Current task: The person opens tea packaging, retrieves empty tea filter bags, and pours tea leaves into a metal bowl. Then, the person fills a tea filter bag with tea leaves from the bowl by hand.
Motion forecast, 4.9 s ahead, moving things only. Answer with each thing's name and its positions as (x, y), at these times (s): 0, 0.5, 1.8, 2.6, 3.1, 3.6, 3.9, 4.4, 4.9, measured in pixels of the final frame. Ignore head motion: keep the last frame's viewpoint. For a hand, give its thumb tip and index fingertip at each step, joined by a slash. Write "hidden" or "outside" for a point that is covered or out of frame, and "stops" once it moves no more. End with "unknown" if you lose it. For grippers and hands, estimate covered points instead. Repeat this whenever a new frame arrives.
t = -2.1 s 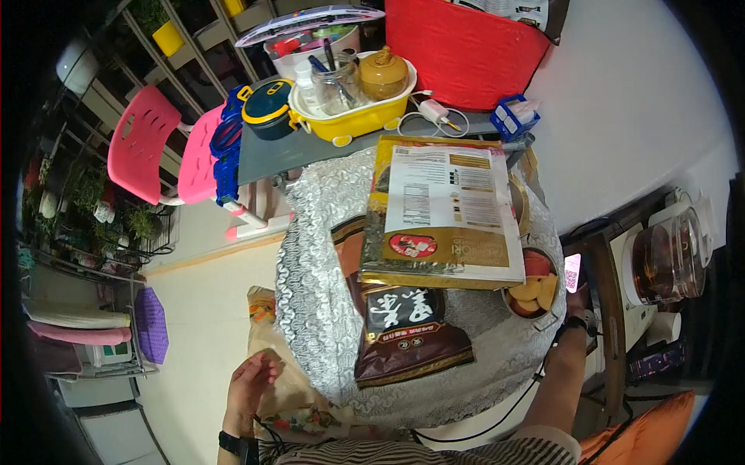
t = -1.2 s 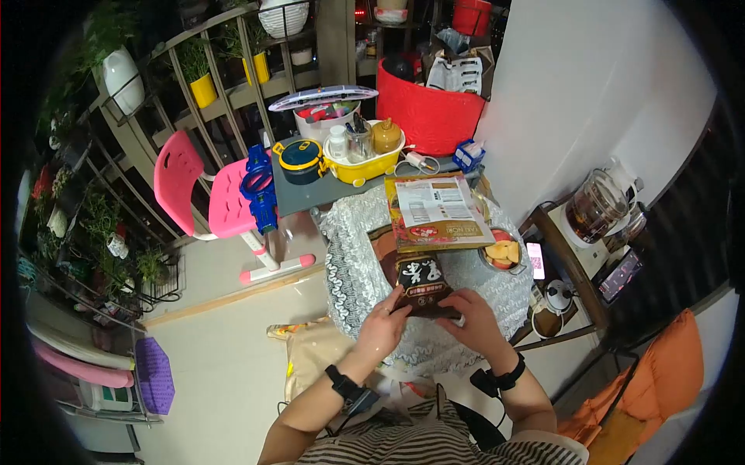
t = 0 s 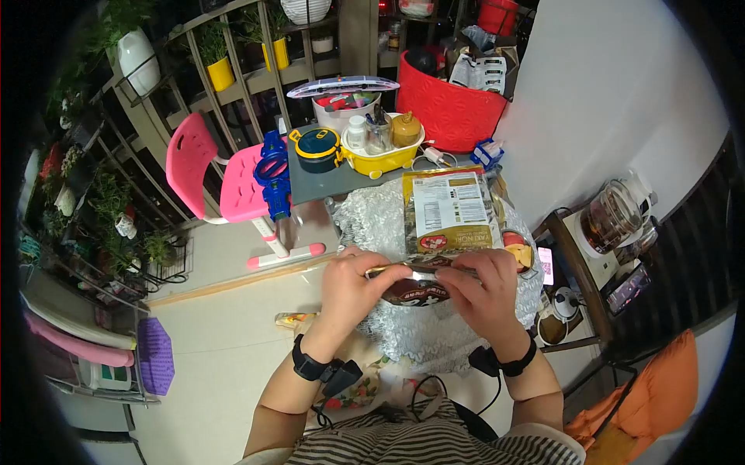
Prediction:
brown foil tea pouch: (414, 285) (423, 305) (372, 366) (341, 377) (339, 383) (328, 388) (358, 405) (351, 400) (352, 395)
left hand: (404, 274)/(390, 263) (404, 320)/(399, 313) (327, 387)/(324, 382) (292, 366)/(291, 359) (282, 362)/(282, 358) (293, 358)/(302, 351) (342, 380)/(344, 371) (336, 384)/(336, 365) (334, 375)/(337, 358)
right hand: (450, 287)/(447, 270) (443, 316)/(434, 311) (368, 395)/(364, 396) (357, 409)/(354, 406) (370, 422)/(361, 419) (360, 433)/(342, 424) (386, 432)/(377, 425) (467, 237)/(471, 212) (463, 227)/(461, 220)

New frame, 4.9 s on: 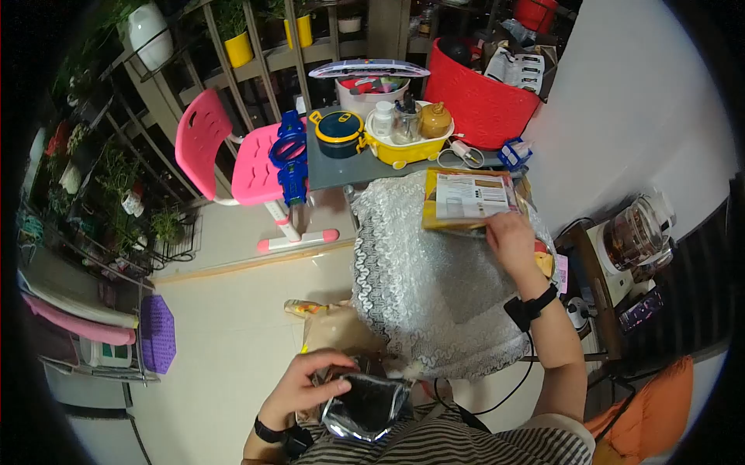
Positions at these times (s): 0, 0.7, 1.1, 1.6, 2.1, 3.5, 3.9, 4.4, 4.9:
brown foil tea pouch: (363, 401) (355, 409) (363, 351) (357, 343) (345, 382) (357, 398) (392, 353) (444, 280) (462, 256)
flat gold packet with white label: (469, 200) (432, 228) (430, 214) stops
small blue box: (514, 153) (514, 153) (515, 152) (516, 148) (451, 265) (431, 304) (428, 309) (425, 314) (425, 314)
plastic-wrapped stack of white filter bags: (520, 149) (520, 149) (521, 149) (523, 145) (466, 260) (441, 311) (454, 293) (491, 293) (481, 306)
left hand: (349, 385)/(352, 366) (344, 402)/(348, 380) (338, 351)/(344, 336) (339, 343)/(346, 330) (322, 368)/(327, 346) (334, 375)/(342, 361) (364, 318)/(371, 304) (440, 251)/(450, 244) (453, 228)/(463, 222)
right hand: (491, 231)/(490, 224) (440, 259)/(446, 240) (514, 166)/(525, 159) (517, 154)/(523, 157) (469, 290)/(476, 287) (462, 302)/(466, 298) (477, 282)/(484, 281) (508, 282)/(515, 284) (495, 295)/(503, 294)

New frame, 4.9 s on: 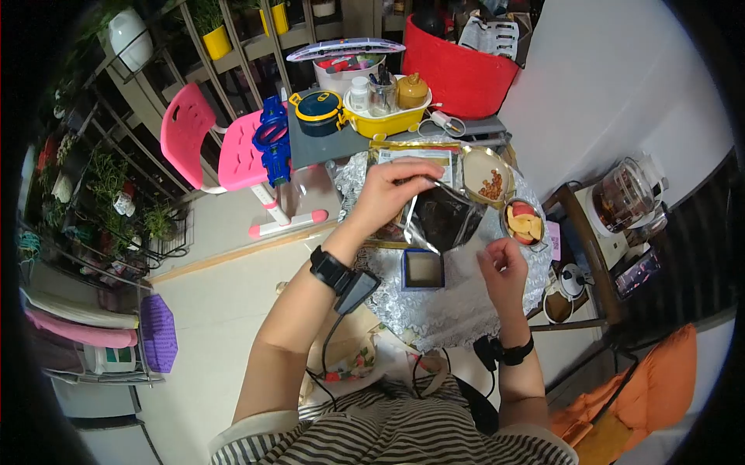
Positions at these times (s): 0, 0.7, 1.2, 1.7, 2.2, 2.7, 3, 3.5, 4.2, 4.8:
brown foil tea pouch: (442, 216) (439, 247) (433, 242) stops
plastic-wrapped stack of white filter bags: (464, 265) (460, 307) (421, 337) (363, 347) (362, 348) (371, 343) (386, 342) (409, 342) (481, 319) (482, 304)
left hand: (427, 185)/(437, 177) (443, 242)/(452, 215) (419, 350)/(406, 288) (382, 361)/(368, 315) (377, 352)/(359, 308) (376, 355)/(364, 306) (385, 360)/(378, 308) (406, 357)/(401, 307) (470, 336)/(473, 284) (477, 322)/(475, 275)
right hand: (480, 254)/(488, 253) (480, 302)/(489, 297) (443, 325)/(452, 318) (393, 330)/(396, 323) (374, 359)/(378, 351) (393, 351)/(388, 340) (397, 348)/(403, 341) (414, 349)/(422, 338) (483, 318)/(483, 314) (486, 306)/(487, 300)

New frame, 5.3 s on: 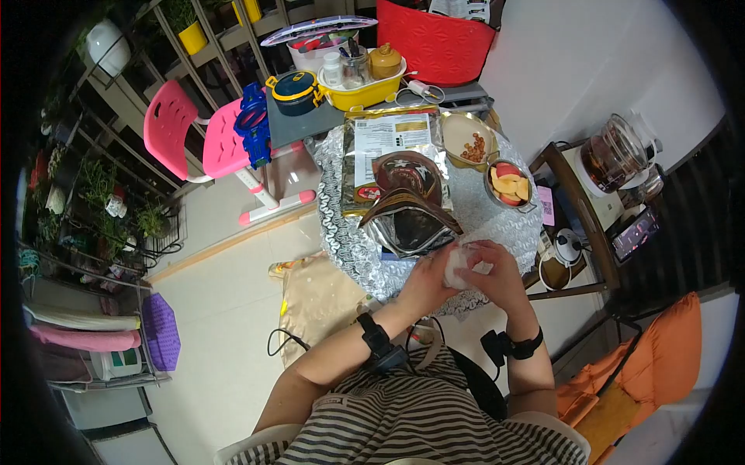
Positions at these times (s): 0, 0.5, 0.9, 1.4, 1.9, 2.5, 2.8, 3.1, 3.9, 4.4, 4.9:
plastic-wrapped stack of white filter bags: (460, 267) (454, 265) (457, 269) (487, 252) (465, 259) stops
single white tea filter bag: hidden (469, 254) (487, 243) (517, 229) (477, 265) (364, 291) (355, 289) (350, 296) (386, 293) (383, 298) (376, 305)
left hand: (460, 288)/(455, 237) (461, 287)/(449, 245) (459, 286)/(446, 245) (475, 248)/(482, 212) (435, 328)/(450, 299) (355, 291)/(358, 287) (344, 289)/(342, 286) (350, 293)/(353, 278) (386, 295)/(388, 287) (390, 306)/(390, 282) (390, 317)/(393, 289)
right hand: (460, 273)/(467, 262) (477, 255)/(479, 250) (510, 229)/(510, 227) (539, 223)/(540, 220) (491, 257)/(498, 252) (380, 283)/(387, 271) (364, 287)/(369, 270) (365, 294)/(369, 283) (397, 299)/(404, 289) (397, 305)/(398, 295) (388, 314)/(390, 300)

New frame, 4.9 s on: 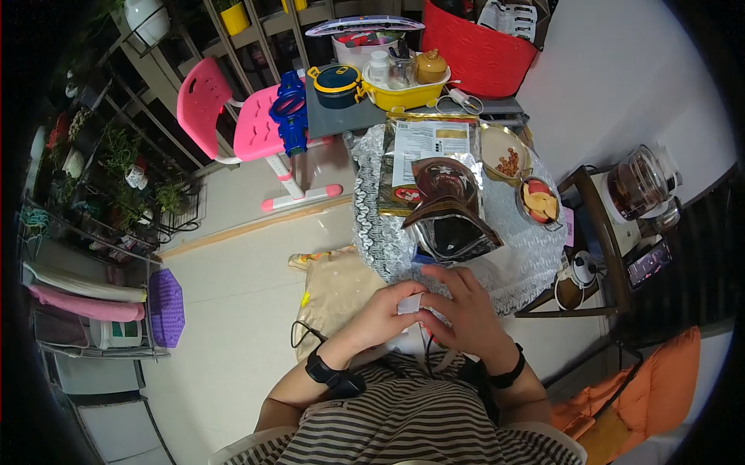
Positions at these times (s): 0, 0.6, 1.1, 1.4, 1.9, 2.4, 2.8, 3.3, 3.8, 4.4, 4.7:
brown foil tea pouch: (451, 210) (451, 210) (451, 210) (451, 210) (451, 210) (451, 210) (446, 210) (445, 160) (442, 173) (435, 182) (436, 186)
small blue box: (423, 256) (423, 256) (423, 256) (423, 256) hidden hidden hidden (438, 244) (433, 258) (435, 249) (438, 255)
single white tea filter bag: (411, 305) (412, 308) (425, 303) (429, 310) (432, 277) (418, 253) (414, 260) (429, 284) (429, 287) (437, 275) (437, 277)
left hand: (422, 317)/(427, 291) (422, 323)/(429, 293) (426, 313)/(442, 275) (417, 328)/(441, 293) (434, 286)/(440, 273) (427, 260)/(423, 243) (420, 264)/(417, 250) (429, 290)/(429, 281) (428, 292)/(430, 282) (434, 280)/(433, 273) (436, 283)/(435, 275)
right hand: (424, 314)/(429, 301) (410, 328)/(425, 298) (419, 334)/(438, 296) (426, 336)/(443, 304) (454, 291)/(454, 265) (437, 235)/(435, 221) (470, 230)/(475, 209) (481, 149)/(483, 140) (475, 175)/(473, 144) (467, 208)/(460, 180) (465, 225)/(467, 184)

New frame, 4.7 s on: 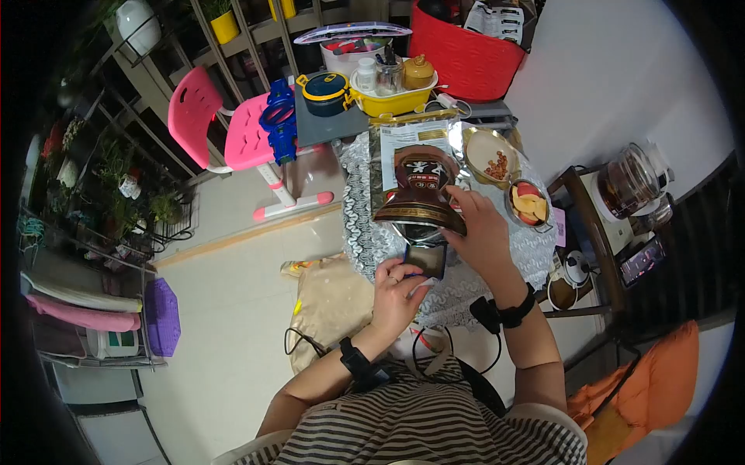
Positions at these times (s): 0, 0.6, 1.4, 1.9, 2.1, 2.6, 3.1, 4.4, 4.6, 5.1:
small blue box: (426, 260) (431, 264) (425, 280) stops
single white tea filter bag: (426, 282) (425, 280) (425, 273) (394, 265) (393, 264) (402, 270) (407, 271) (405, 244) (397, 240) (412, 269)
left hand: (426, 288)/(424, 281) (426, 283)/(425, 273) (429, 277)/(427, 263) (399, 265)/(398, 252) (402, 268)/(401, 249) (412, 277)/(407, 254) (417, 279)/(413, 259) (409, 243)/(409, 231) (410, 238)/(406, 227) (420, 273)/(421, 260)
right hand: (453, 230)/(453, 190) (470, 228)/(465, 190) (445, 231)/(439, 208) (423, 242)/(420, 234) (412, 220)/(409, 210) (405, 206)/(407, 197) (414, 209)/(408, 197) (435, 250)/(429, 239) (439, 250)/(431, 233) (443, 269)/(439, 253)

